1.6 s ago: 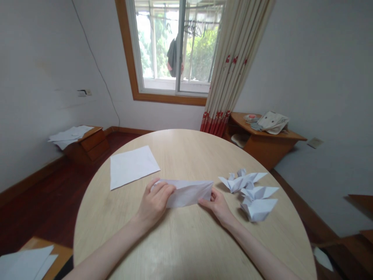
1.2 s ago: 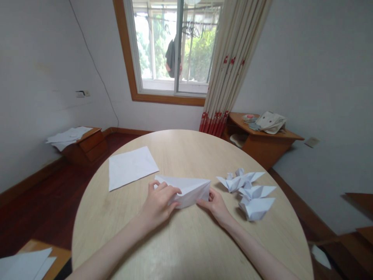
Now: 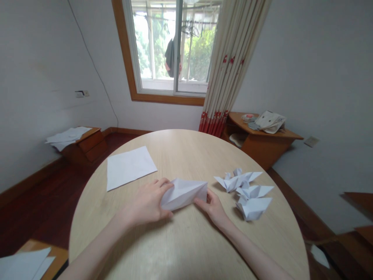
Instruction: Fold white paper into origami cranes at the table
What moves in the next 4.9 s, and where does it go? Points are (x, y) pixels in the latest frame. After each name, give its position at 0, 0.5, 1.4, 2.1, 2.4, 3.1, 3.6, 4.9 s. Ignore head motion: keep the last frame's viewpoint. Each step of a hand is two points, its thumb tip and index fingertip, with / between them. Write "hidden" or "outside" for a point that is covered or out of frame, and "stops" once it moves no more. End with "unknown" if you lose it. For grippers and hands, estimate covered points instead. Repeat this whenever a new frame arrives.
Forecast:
white origami paper: (184, 193) (184, 193) (185, 193) (184, 190) (185, 191) (187, 193) (186, 188) (187, 184)
left hand: (171, 214)/(175, 188) (164, 210)/(176, 202) (165, 199)/(172, 193) (171, 185)/(171, 175) (175, 186)/(176, 188) (181, 202)/(179, 194) (181, 195)/(178, 193) (189, 204)/(188, 208)
right hand: (194, 199)/(194, 191) (195, 195)/(193, 188) (196, 199)/(195, 197) (199, 196)/(198, 195) (197, 197)/(197, 197) (195, 197)/(197, 191) (191, 204)/(189, 200) (188, 204)/(189, 209)

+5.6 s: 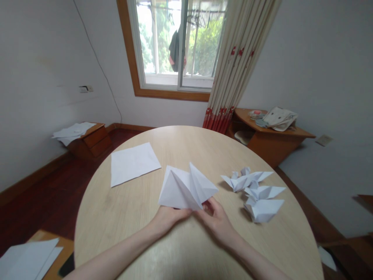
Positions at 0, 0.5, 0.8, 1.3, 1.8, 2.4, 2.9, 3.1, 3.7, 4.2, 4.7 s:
white origami paper: (188, 189) (189, 193) (194, 198) (196, 220) (193, 222) (192, 209) (186, 225) (185, 230) (189, 196) (184, 208) (187, 222)
left hand: (193, 210)/(195, 199) (186, 198)/(187, 194) (188, 202)/(187, 202) (195, 212)/(195, 204) (194, 215)/(192, 208) (186, 196)/(181, 197) (181, 195)/(182, 204) (182, 196)/(183, 205) (177, 184)/(174, 191) (176, 185)/(173, 192) (181, 194)/(180, 202)
right hand: (194, 207)/(196, 207) (195, 205)/(192, 207) (202, 201)/(203, 189) (200, 204)/(197, 201) (200, 211)/(194, 201) (201, 202)/(202, 188) (194, 209)/(196, 204) (192, 213)/(192, 208) (202, 193)/(204, 194) (192, 214)/(191, 211) (194, 203)/(194, 203)

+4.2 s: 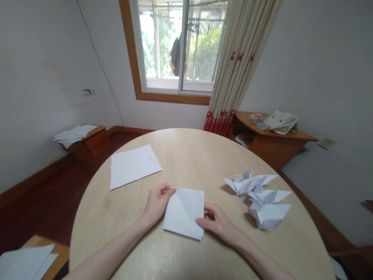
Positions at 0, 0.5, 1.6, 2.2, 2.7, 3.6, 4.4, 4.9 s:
white origami paper: (185, 212) (189, 228) (193, 214) (193, 215) (192, 214) (193, 221) (191, 222) (189, 226)
left hand: (177, 188)/(175, 195) (183, 198)/(181, 206) (186, 224)/(192, 202) (191, 245)/(191, 195) (191, 245)/(191, 193) (179, 208)/(190, 198) (181, 194)/(182, 206) (185, 197)/(186, 199)
right hand: (195, 219)/(194, 216) (196, 207)/(196, 208) (201, 204)/(192, 198) (199, 238)/(192, 196) (196, 229)/(192, 198) (203, 207)/(191, 198) (201, 200)/(190, 192) (196, 209)/(184, 196)

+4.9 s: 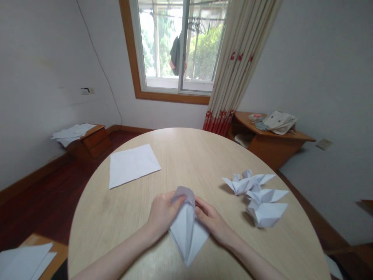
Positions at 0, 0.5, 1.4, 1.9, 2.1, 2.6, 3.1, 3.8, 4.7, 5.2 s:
white origami paper: (188, 225) (190, 227) (192, 234) (193, 235) (194, 237) (193, 239) (184, 225) (189, 218) (192, 222) (194, 220)
left hand: (183, 196)/(185, 198) (180, 193)/(179, 189) (179, 187)/(179, 195) (181, 188)/(181, 196) (181, 189)/(182, 200) (185, 194)/(188, 201) (187, 198)/(192, 198) (176, 182)/(183, 186) (194, 203)/(198, 204) (191, 198)/(193, 197)
right hand: (194, 208)/(182, 195) (200, 202)/(184, 196) (196, 214)/(184, 199) (192, 213)/(183, 196) (190, 213)/(181, 206) (192, 208)/(191, 217) (194, 205)/(190, 197) (201, 196)/(197, 199) (200, 198)/(194, 198) (198, 200)/(194, 198)

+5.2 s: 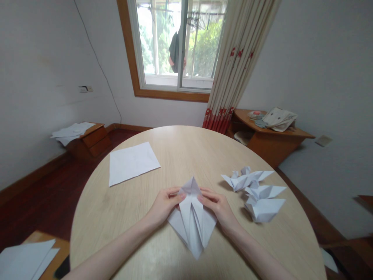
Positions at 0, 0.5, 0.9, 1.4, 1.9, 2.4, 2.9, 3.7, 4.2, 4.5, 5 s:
white origami paper: (192, 216) (192, 220) (192, 215) (190, 208) (191, 208) (193, 210) (194, 207) (190, 211) (188, 207) (188, 206) (195, 206)
left hand: (190, 194)/(192, 194) (185, 197)/(190, 192) (189, 196)/(192, 201) (184, 201)/(188, 194) (191, 211)/(192, 201) (190, 213)/(192, 201) (193, 208)/(194, 196) (189, 199)/(189, 191) (182, 190)/(184, 188) (181, 188)/(181, 182) (184, 209)/(185, 183)
right hand: (197, 196)/(192, 195) (196, 197)/(191, 192) (199, 194)/(196, 198) (195, 199)/(193, 189) (197, 201)/(192, 190) (199, 199)/(197, 190) (207, 186)/(199, 184) (195, 202)/(189, 192) (207, 190)/(197, 185) (206, 192)/(196, 185) (207, 188)/(198, 186)

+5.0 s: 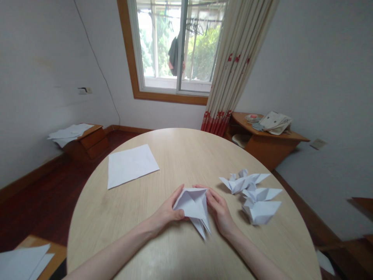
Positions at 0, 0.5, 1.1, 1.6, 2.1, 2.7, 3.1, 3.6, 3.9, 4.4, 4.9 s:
white origami paper: (194, 208) (189, 212) (185, 216) (187, 220) (185, 214) (190, 213) (192, 210) (192, 211) (192, 214) (191, 218) (190, 216)
left hand: (183, 211)/(184, 185) (182, 194)/(186, 188) (187, 199)/(188, 201) (188, 200)/(185, 198) (188, 215)/(186, 195) (188, 211)/(185, 193) (174, 185)/(188, 191) (180, 189)/(192, 196) (187, 197)/(194, 195) (192, 205)/(191, 198) (186, 199)/(192, 195)
right hand: (206, 191)/(196, 188) (203, 195)/(192, 192) (196, 209)/(185, 193) (190, 211)/(185, 194) (192, 204)/(190, 191) (196, 198)/(191, 195) (198, 195)/(193, 192) (197, 196)/(192, 192) (196, 196)/(191, 194) (195, 199)/(189, 199) (195, 199)/(189, 198)

